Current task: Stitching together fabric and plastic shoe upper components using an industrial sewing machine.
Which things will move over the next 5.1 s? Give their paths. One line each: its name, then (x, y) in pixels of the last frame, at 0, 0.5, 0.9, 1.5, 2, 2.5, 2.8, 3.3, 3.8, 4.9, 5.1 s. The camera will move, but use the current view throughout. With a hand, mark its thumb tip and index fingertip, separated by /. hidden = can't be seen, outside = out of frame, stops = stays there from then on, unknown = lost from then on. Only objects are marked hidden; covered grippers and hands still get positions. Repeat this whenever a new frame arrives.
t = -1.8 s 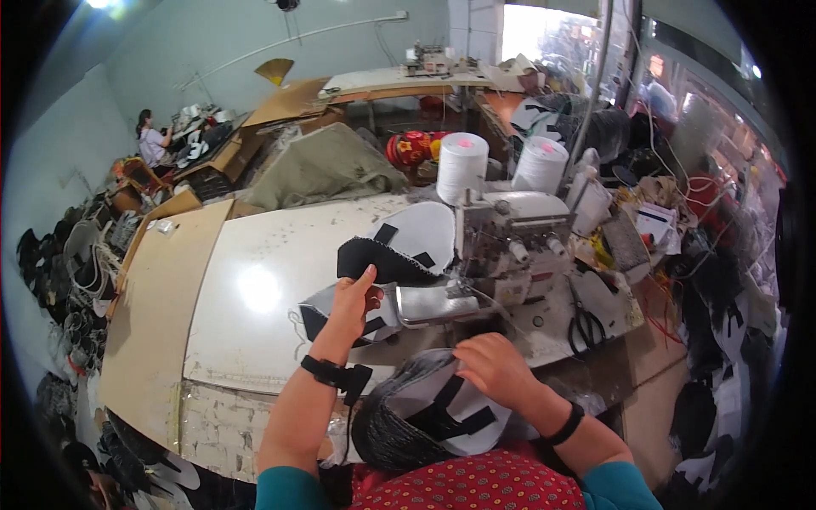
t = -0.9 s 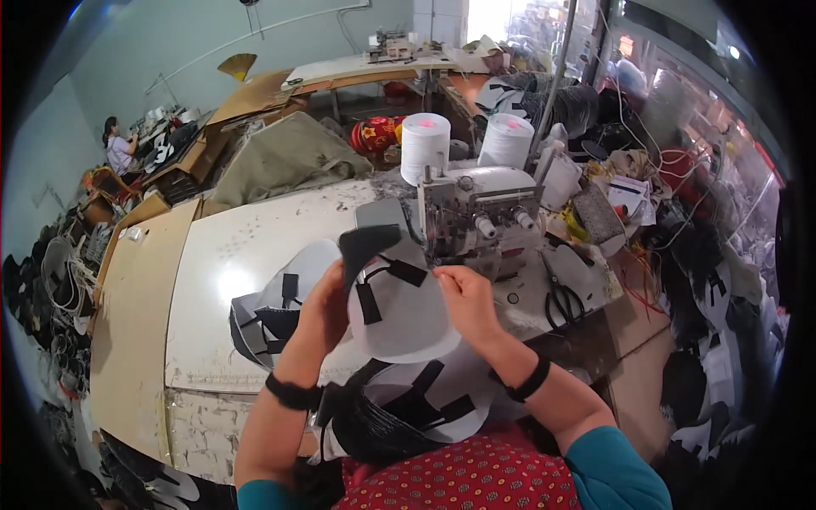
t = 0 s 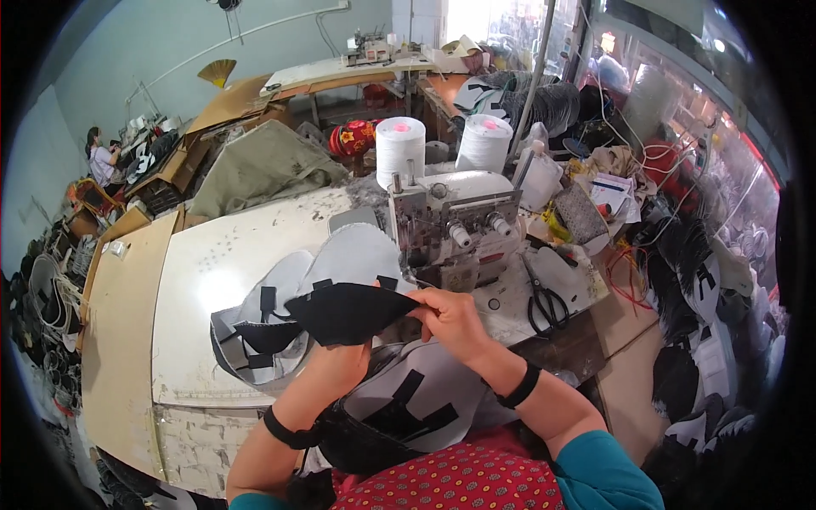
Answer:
grey and black shoe upper: (353, 291) (376, 246) (380, 311) (368, 278) (348, 274) (349, 295) (338, 242) (289, 300) stops
stack of black and white shoe uppers: (682, 380) (682, 380) (682, 380) (682, 380) (682, 380) (682, 380) (682, 380) (682, 380) (682, 380) (668, 382) (666, 380)
left hand: (362, 326)/(377, 300) (347, 303)/(344, 279) (378, 302)/(378, 281) (344, 264)/(351, 264) (317, 270)/(327, 277) (393, 327)/(384, 315) (300, 259)/(301, 276) (513, 410)/(511, 366) (547, 425)/(548, 401) (274, 334)/(276, 335) (278, 337)/(281, 341)
right hand: (413, 314)/(409, 305) (400, 315)/(411, 318) (418, 313)/(407, 303) (417, 324)/(411, 317) (413, 315)/(412, 300) (422, 313)/(418, 302) (504, 264)/(493, 268) (544, 219)/(532, 220) (536, 258)/(541, 258) (685, 385)/(699, 393) (680, 376)/(690, 388)

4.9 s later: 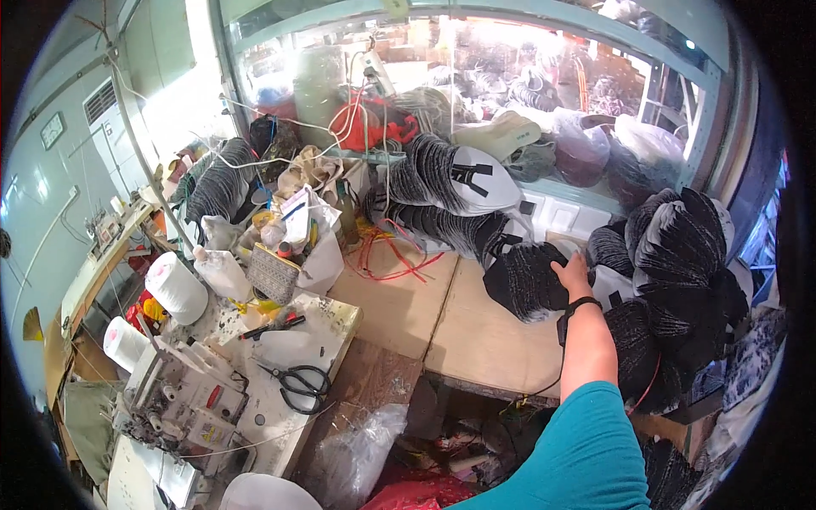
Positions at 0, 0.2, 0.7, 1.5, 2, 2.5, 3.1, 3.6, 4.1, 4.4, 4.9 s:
stack of black and white shoe uppers: (533, 278) (528, 280) (478, 315) (462, 315) (462, 315) hidden hidden hidden hidden hidden hidden
right hand: (552, 264)/(577, 250) (537, 266)/(562, 257) (444, 325)/(474, 290) (521, 434)/(528, 435) (516, 401)/(518, 394) (422, 359)/(420, 356) outside unknown

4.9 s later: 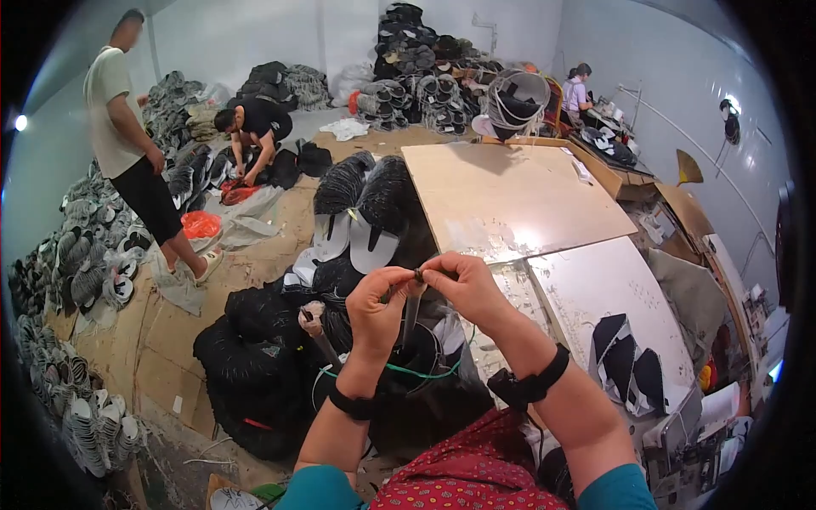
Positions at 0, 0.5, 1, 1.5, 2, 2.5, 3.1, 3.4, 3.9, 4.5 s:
green plastic string: (421, 374) (440, 359) (451, 351) (456, 397) (398, 322) (417, 400) (366, 391) (371, 382) (348, 403) (396, 385)
left hand: (410, 284)/(408, 275) (408, 302)/(402, 298) (447, 295)/(438, 297) (429, 284)/(424, 284) (459, 429)/(459, 423) (372, 388)/(370, 377) (313, 326)/(309, 319) (309, 315)/(306, 314) (289, 371)/(300, 365) (338, 340)/(339, 325)
right hand: (428, 273)/(426, 275) (426, 293)/(423, 279) (465, 323)/(472, 319) (497, 254)/(476, 261) (431, 318)/(437, 316) (366, 288)/(361, 284) (322, 315)/(319, 318) (321, 316)/(317, 314) (324, 351)/(327, 341) (364, 302)/(339, 314)

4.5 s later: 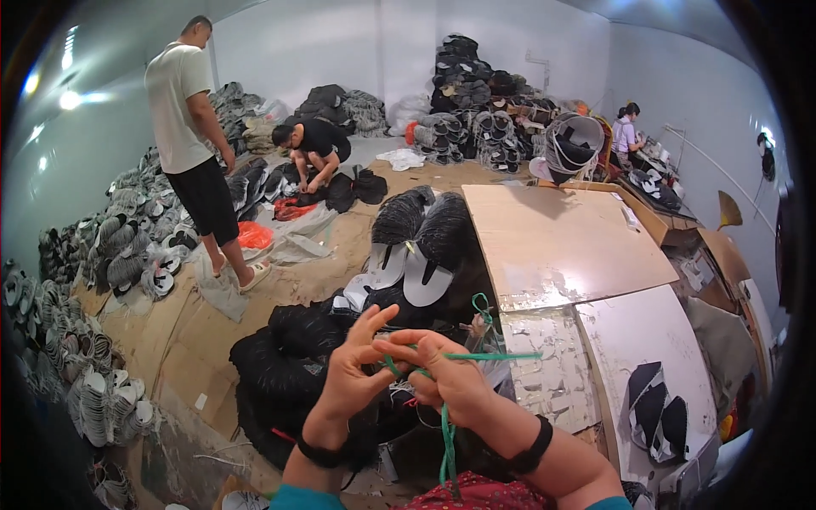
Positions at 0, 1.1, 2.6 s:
grey and black shoe upper: hidden outside (675, 487)
green plastic string: (445, 414) (529, 401) hidden
left hand: (401, 367)/(403, 354) outside (699, 447)/(693, 458)
right hand: (431, 335)/(405, 343) outside (673, 509)/(676, 502)

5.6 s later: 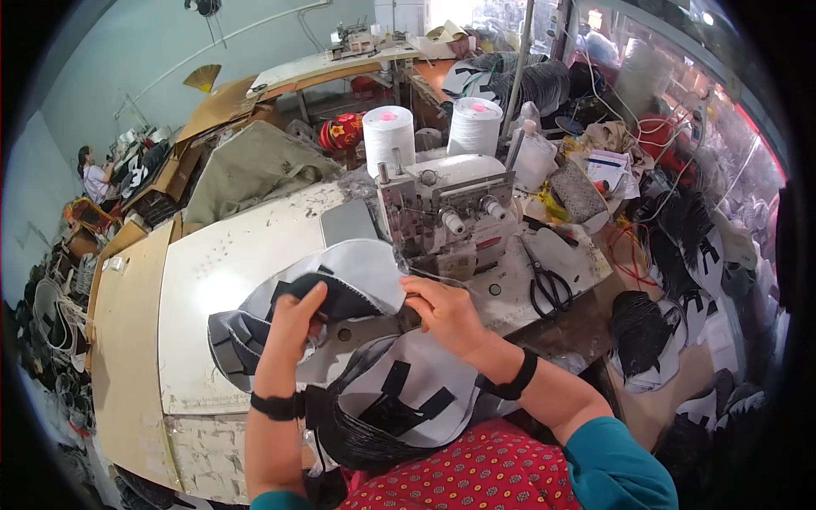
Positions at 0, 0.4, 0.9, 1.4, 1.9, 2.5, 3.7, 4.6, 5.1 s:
grey and black shoe upper: (342, 280) (343, 260) (280, 288) (263, 307) (263, 307) (263, 307) (263, 307) hidden hidden
grey and black shoe upper: (402, 399) (397, 398) (408, 352) (364, 271) (346, 283) (362, 239) (347, 278) (276, 277) (282, 294)
left hand: (318, 283)/(330, 292) (367, 302)/(358, 300) (245, 298)/(234, 301) (332, 254)/(337, 256) (349, 322)/(363, 340) (343, 302)/(332, 267) (319, 275)/(323, 285) (241, 292)/(229, 293) (523, 400)/(513, 352)
right hand: (408, 302)/(406, 286) (413, 350)/(404, 334) (459, 307)/(460, 301) (406, 306)/(402, 296) (412, 296)/(406, 283) (395, 306)/(405, 306) (412, 305)/(407, 288) (429, 296)/(425, 300) (438, 198)/(434, 193)

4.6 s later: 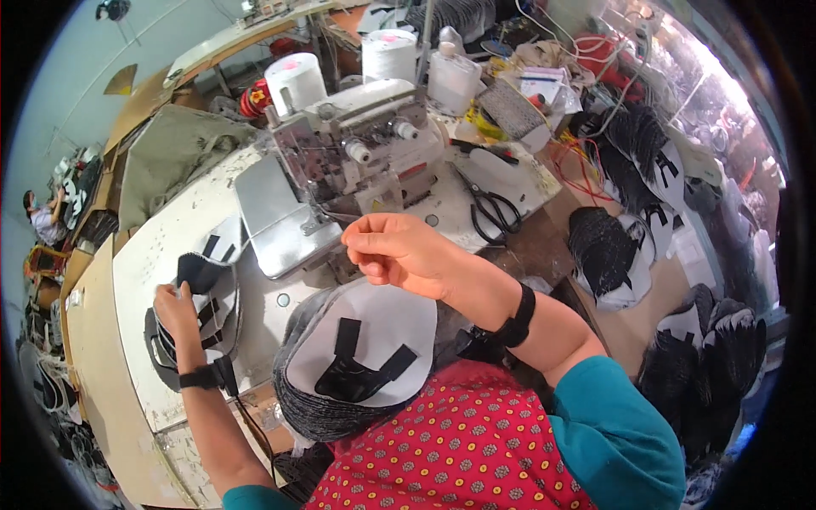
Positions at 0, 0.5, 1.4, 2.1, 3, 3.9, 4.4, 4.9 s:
left hand: (182, 284)/(171, 288) (479, 341)/(456, 287) (447, 341)/(433, 278) (153, 304)/(151, 300) (172, 299)/(192, 305) (237, 276)/(248, 284) (318, 341)/(322, 323) (304, 348)/(321, 328)
right hand: (349, 240)/(347, 245) (305, 120)/(302, 116) (356, 109)/(354, 107) (473, 307)/(467, 296) (532, 269)/(525, 255) (369, 335)/(345, 302) (367, 345)/(347, 305) (388, 334)/(380, 314)

